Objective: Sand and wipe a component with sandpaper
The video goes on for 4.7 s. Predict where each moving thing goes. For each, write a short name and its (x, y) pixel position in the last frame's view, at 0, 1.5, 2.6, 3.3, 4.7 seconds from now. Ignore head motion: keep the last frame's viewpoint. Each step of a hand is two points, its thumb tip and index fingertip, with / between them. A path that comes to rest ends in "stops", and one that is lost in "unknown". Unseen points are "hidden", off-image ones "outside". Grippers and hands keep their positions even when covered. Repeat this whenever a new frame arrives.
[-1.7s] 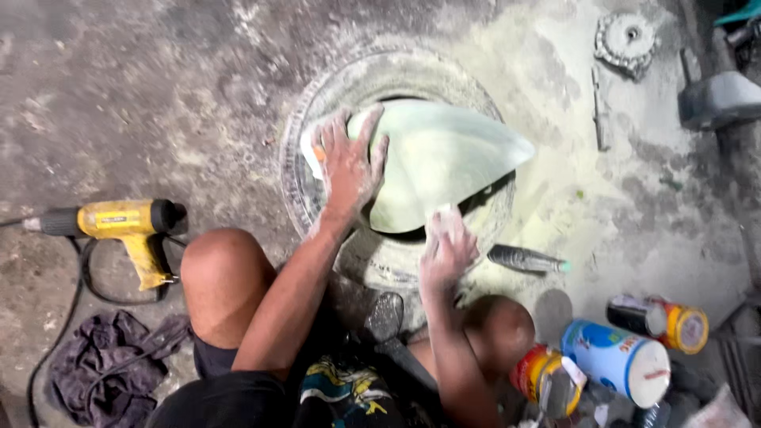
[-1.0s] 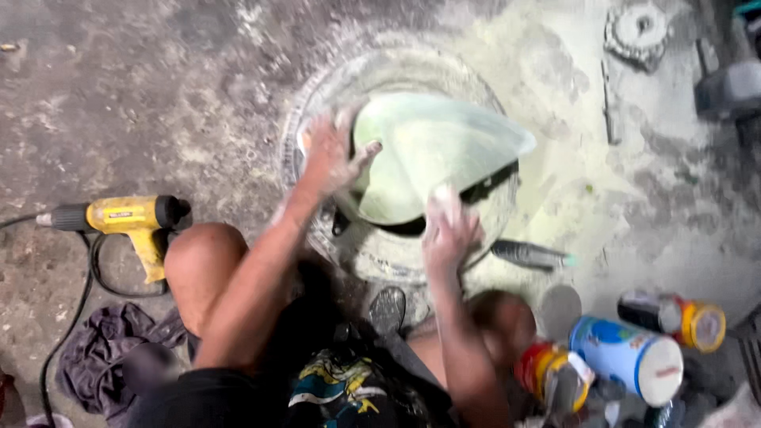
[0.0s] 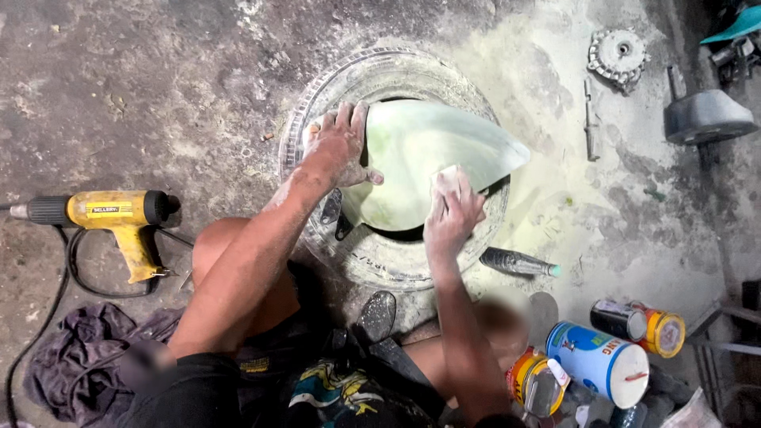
pale green curved body panel: (421, 156) (410, 153) (404, 156) (407, 158) (410, 157)
folded piece of sandpaper: (447, 181) (426, 146) (418, 139) (416, 138) (423, 147)
right hand: (436, 187)/(437, 179) (417, 160)/(411, 149) (405, 149)/(404, 146) (403, 157)/(404, 149) (418, 160)/(422, 168)

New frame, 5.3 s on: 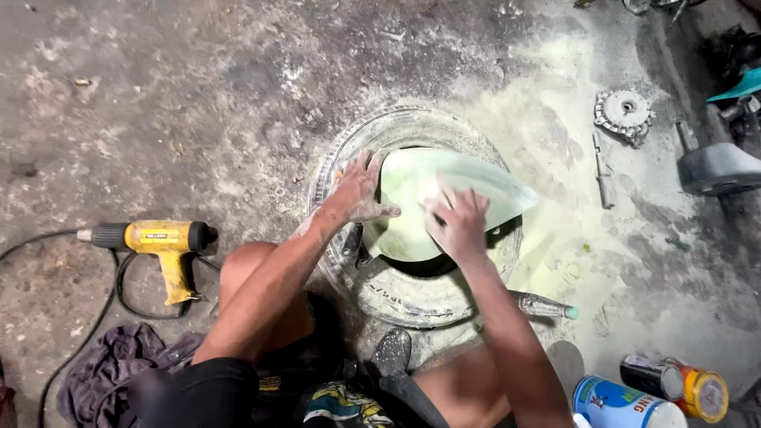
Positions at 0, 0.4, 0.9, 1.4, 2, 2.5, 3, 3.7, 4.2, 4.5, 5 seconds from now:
folded piece of sandpaper: (433, 195) (474, 239) (440, 205) (459, 176) (445, 184) (463, 184) (441, 205) (431, 193) (434, 178) (431, 176) (433, 183)
left hand: (402, 220)/(381, 155) (402, 153)/(391, 125) (399, 151)/(388, 163) (396, 154)/(393, 157) (403, 157)/(392, 165) (395, 163)/(389, 168) (392, 162)/(387, 162) (393, 165)/(391, 166) (400, 151)/(394, 157) (393, 155)/(391, 157) (398, 158)/(395, 159)
right hand: (428, 211)/(426, 206) (465, 252)/(472, 234) (426, 213)/(426, 204) (446, 181)/(445, 174) (430, 192)/(436, 187) (450, 185)/(450, 183) (433, 216)/(429, 207) (423, 204)/(417, 195) (425, 190)/(418, 179) (422, 193)/(416, 183) (427, 196)/(431, 199)

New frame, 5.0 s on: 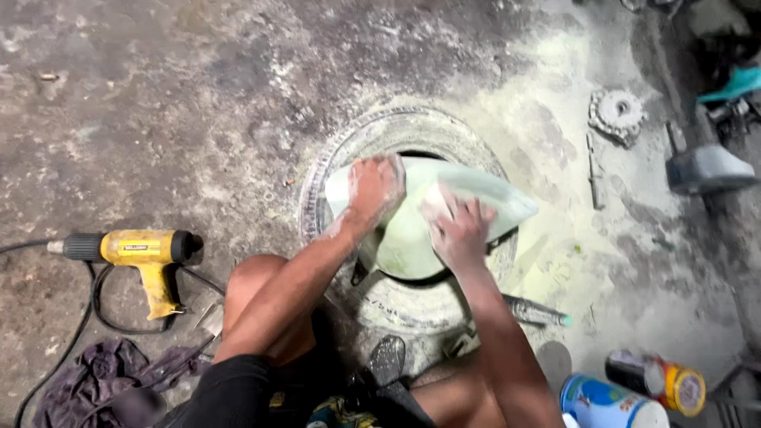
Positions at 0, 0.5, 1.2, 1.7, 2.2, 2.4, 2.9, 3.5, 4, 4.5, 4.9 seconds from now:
folded piece of sandpaper: (436, 202) (438, 198) (493, 259) (455, 245) (483, 276) (483, 278) (468, 265) (438, 204) stops
left hand: (398, 169)/(394, 169) (402, 161)/(396, 171) (418, 205)/(429, 182) (449, 256)/(452, 229) (469, 291)/(491, 261) (468, 293)/(491, 267) (467, 290)/(486, 250) (412, 159)/(403, 138) (406, 171)/(403, 168) (410, 173)/(404, 161) (411, 170)/(405, 158)
right hand: (430, 216)/(434, 219) (425, 214)/(421, 206) (482, 270)/(505, 255) (450, 259)/(466, 252) (500, 270)/(490, 258) (496, 278)/(493, 262) (459, 288)/(481, 264) (426, 216)/(431, 210) (422, 216)/(429, 202) (419, 205)/(435, 205) (423, 206)/(443, 201)

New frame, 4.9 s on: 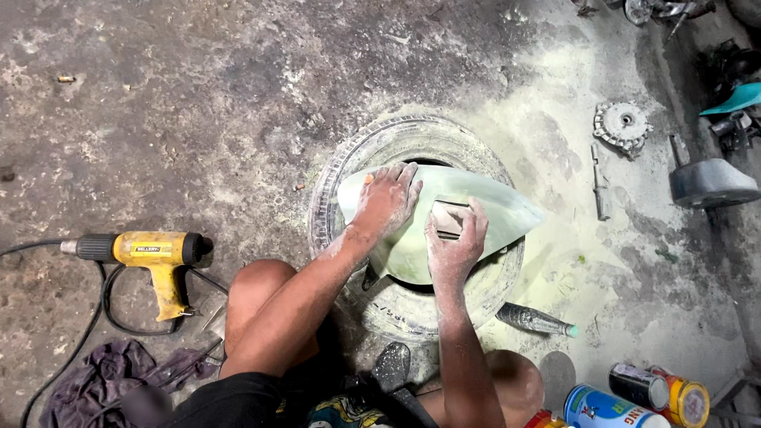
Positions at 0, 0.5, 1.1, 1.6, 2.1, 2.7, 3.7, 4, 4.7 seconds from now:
pale green curved body panel: (434, 215) (438, 216) (438, 218) (439, 217) (440, 219) (437, 221) (448, 222) (452, 223) (435, 216)
folded piece of sandpaper: (448, 219) (447, 215) (449, 220) (448, 211) (450, 208) (450, 208) (522, 274) (482, 261) (466, 205)
left hand: (420, 184)/(414, 172) (421, 188)/(415, 173) (418, 188)/(412, 178) (422, 181)/(414, 175) (423, 183)/(416, 179) (423, 184)/(417, 181) (442, 282)/(463, 262) (428, 212)/(427, 194) (423, 196)/(412, 172)
right hand: (431, 219)/(451, 215) (437, 238)/(446, 215) (444, 233)/(444, 223) (446, 226)/(447, 223) (446, 215)/(443, 211) (440, 218)/(439, 211) (511, 284)/(514, 279) (470, 270)/(476, 264) (452, 215)/(448, 207)

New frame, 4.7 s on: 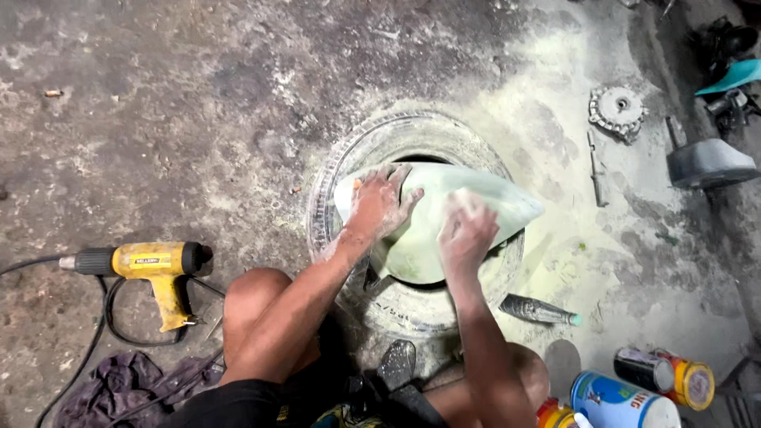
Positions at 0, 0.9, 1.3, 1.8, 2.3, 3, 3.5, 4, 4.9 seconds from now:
pale green curved body panel: (432, 214) (432, 214) (433, 212) (433, 217) (432, 217) (443, 216) (458, 224) (457, 222) (440, 215)
folded piece of sandpaper: (463, 201) (453, 210) (451, 214) (449, 214) (451, 210) (469, 239) (517, 283) (518, 277) (483, 209)
left hand: (419, 195)/(407, 170) (419, 192)/(409, 170) (419, 190)/(407, 169) (420, 193)/(411, 173) (422, 190)/(408, 169) (424, 202)/(426, 170) (448, 237)/(470, 221) (441, 233)/(444, 209) (424, 186)/(409, 167)
right hand: (449, 212)/(444, 204) (444, 215)/(448, 205) (438, 218)/(437, 206) (436, 218)/(436, 207) (437, 216)/(438, 202) (456, 248)/(455, 239) (510, 295)/(523, 282) (507, 281)/(517, 273) (461, 208)/(461, 195)

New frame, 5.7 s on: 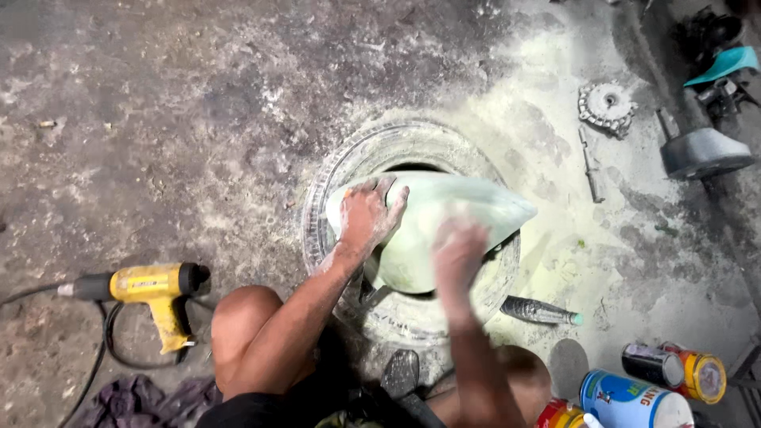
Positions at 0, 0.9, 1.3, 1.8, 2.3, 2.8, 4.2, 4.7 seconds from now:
pale green curved body panel: (424, 222) (422, 225) (424, 224) (428, 223) (429, 224) (427, 224) (456, 231) (444, 226)
folded piece of sandpaper: (459, 218) (451, 213) (468, 214) (445, 219) (477, 216) (444, 217) (523, 224) (572, 283)
left hand: (404, 193)/(390, 185) (405, 190)/(392, 182) (404, 188)/(391, 181) (403, 189)/(391, 183) (399, 188)/(390, 184) (403, 187)/(393, 180) (421, 209)/(420, 180) (488, 250)/(490, 211)
right hand: (443, 224)/(438, 205) (439, 221)/(438, 203) (450, 215)/(450, 206) (439, 223)/(435, 212) (459, 212)/(460, 209) (438, 224)/(439, 219) (508, 233)/(509, 229) (569, 281)/(575, 273)

